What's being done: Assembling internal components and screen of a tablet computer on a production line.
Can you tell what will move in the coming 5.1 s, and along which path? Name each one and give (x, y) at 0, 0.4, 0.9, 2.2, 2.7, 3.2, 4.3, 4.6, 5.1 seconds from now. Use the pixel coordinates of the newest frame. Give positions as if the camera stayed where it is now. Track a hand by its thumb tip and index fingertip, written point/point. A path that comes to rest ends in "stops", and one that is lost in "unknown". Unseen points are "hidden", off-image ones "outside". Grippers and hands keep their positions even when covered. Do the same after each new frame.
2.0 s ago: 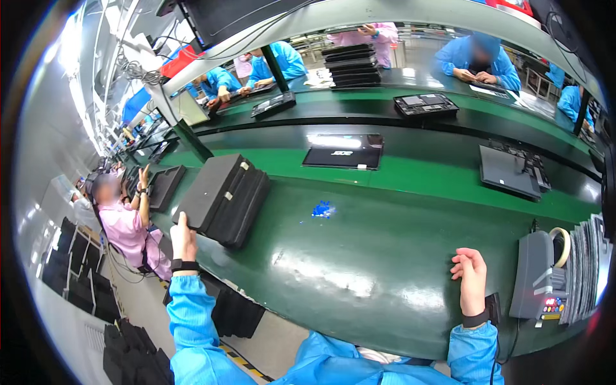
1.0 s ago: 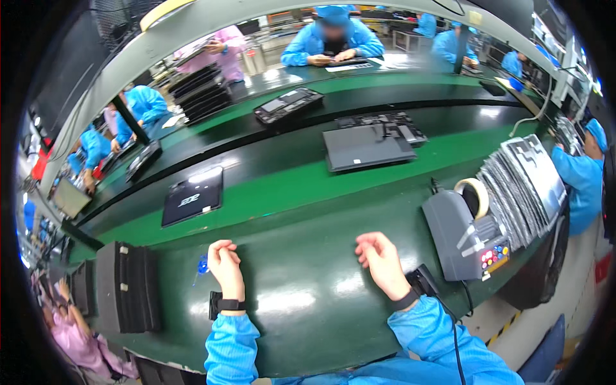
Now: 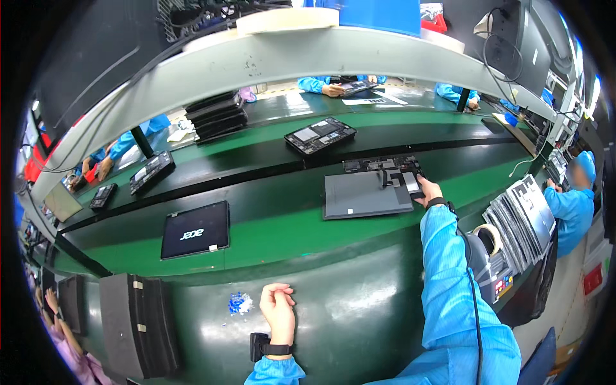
tablet with screen panel: (372, 189) (348, 244) (366, 338) (394, 330) (382, 333) (380, 339) (386, 316) (379, 319) (370, 323)
left hand: (279, 288)/(285, 287) (245, 285)/(263, 279) (294, 352)/(298, 343) (316, 322)/(309, 316) (288, 306)/(282, 305) (217, 306)/(212, 304) (322, 263)/(317, 257) (307, 312)/(305, 320) (315, 312)/(305, 319)
right hand: (417, 173)/(415, 178) (409, 222)/(402, 223) (431, 287)/(437, 281) (386, 311)/(375, 309) (388, 310)/(379, 308) (389, 308)/(379, 305) (415, 270)/(414, 268) (414, 266)/(413, 268) (404, 275)/(414, 271)

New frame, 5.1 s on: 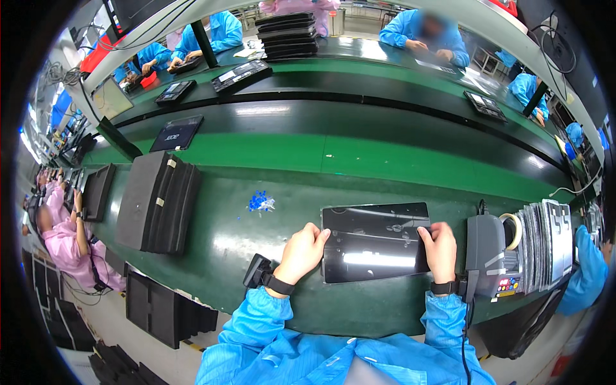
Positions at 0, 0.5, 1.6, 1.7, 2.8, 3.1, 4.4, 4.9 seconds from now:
tablet with screen panel: (375, 242) (384, 246) (379, 261) (383, 259) (384, 293) (382, 293) (385, 235) (363, 259)
small piece of masking tape: hidden hidden (494, 295) (494, 295) (374, 260) (376, 258) (320, 220) (332, 313)
left hand: (328, 232)/(316, 237) (325, 218)/(322, 212) (312, 239)/(305, 228) (313, 238)/(305, 228) (354, 256)/(349, 242) (354, 258)/(348, 242) (308, 228)/(294, 211) (324, 243)/(332, 239)
right hand: (423, 229)/(433, 232) (438, 239)/(442, 235) (465, 289)/(467, 286) (478, 296)/(477, 294) (374, 268)/(385, 257) (376, 267)/(379, 258) (397, 274)/(406, 255) (407, 248)/(403, 255)

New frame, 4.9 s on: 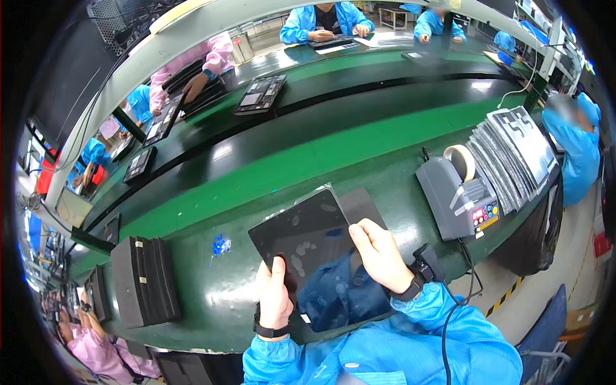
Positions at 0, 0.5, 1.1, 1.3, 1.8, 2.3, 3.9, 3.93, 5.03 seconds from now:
tablet with screen panel: (318, 258) (317, 266) (318, 269) (317, 271) (290, 267) (316, 265) (314, 262) (314, 263) (257, 164)
small piece of masking tape: (305, 318) (305, 324) (304, 326) (303, 327) (292, 319) (300, 322) (301, 320) (300, 321) (278, 179)
small piece of masking tape: hidden hidden hidden hidden (475, 230) (409, 218) (322, 219) (322, 219) (219, 153)
left hand: (279, 258)/(285, 251) (278, 262)/(282, 255) (276, 262)/(282, 256) (273, 261)/(280, 259) (259, 253)/(270, 248) (273, 259)/(280, 260) (268, 263)/(275, 256) (267, 263)/(274, 256) (223, 177)/(233, 171)
right hand: (349, 231)/(353, 238) (351, 221)/(358, 227) (337, 205)/(340, 216) (319, 232)/(311, 238) (488, 242)/(478, 246) (416, 218)/(416, 219) (336, 211)/(325, 211) (336, 210)/(327, 209) (409, 211)/(399, 213)

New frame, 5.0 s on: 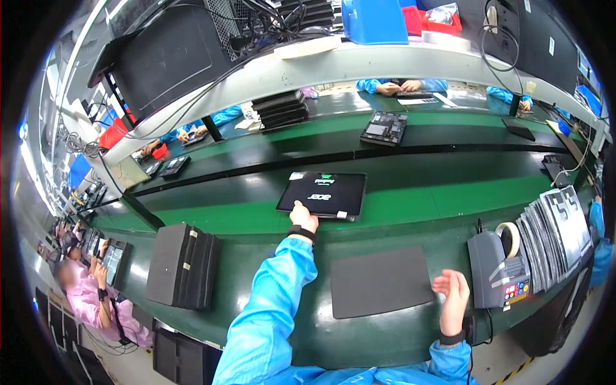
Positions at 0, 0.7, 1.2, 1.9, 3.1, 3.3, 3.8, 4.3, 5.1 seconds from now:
tablet with screen panel: (323, 194) (232, 205) stops
black foam sheet: (380, 282) (354, 293) (148, 266) (158, 260) (186, 256) stops
small piece of masking tape: (296, 176) (283, 184) hidden hidden hidden hidden hidden hidden hidden
left hand: (294, 199)/(303, 196) (316, 293)/(315, 287) (125, 289)/(131, 285) (147, 284)/(150, 281) (350, 291)/(346, 270) (358, 286)/(354, 262) (362, 290)/(362, 268) (364, 292)/(367, 272) (375, 294)/(370, 266)
right hand: (454, 273)/(445, 273) (404, 280)/(406, 274) (406, 269)/(400, 272) (420, 263)/(412, 265) (359, 294)/(357, 288) (357, 291)/(355, 288) (358, 287)/(368, 308) (359, 294)/(363, 302) (336, 299)/(348, 301)

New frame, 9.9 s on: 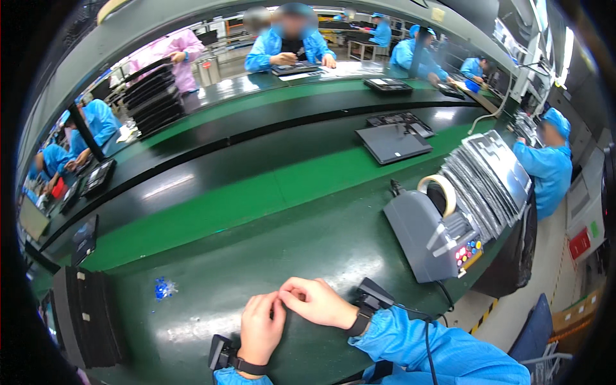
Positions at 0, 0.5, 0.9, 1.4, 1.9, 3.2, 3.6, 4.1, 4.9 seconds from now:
left hand: (279, 302)/(278, 295) (268, 295)/(272, 293) (273, 297)/(276, 292) (279, 302)/(279, 299) (281, 303)/(282, 301) (288, 306)/(283, 294) (283, 304)/(280, 292) (289, 307)/(286, 293) (291, 309)/(277, 285)
right hand: (283, 296)/(284, 295) (282, 301)/(276, 296) (280, 294)/(279, 296) (282, 295)/(285, 298) (282, 293)/(285, 297) (279, 313)/(279, 312) (276, 311)/(276, 308) (278, 313)/(287, 315) (278, 315)/(293, 317)

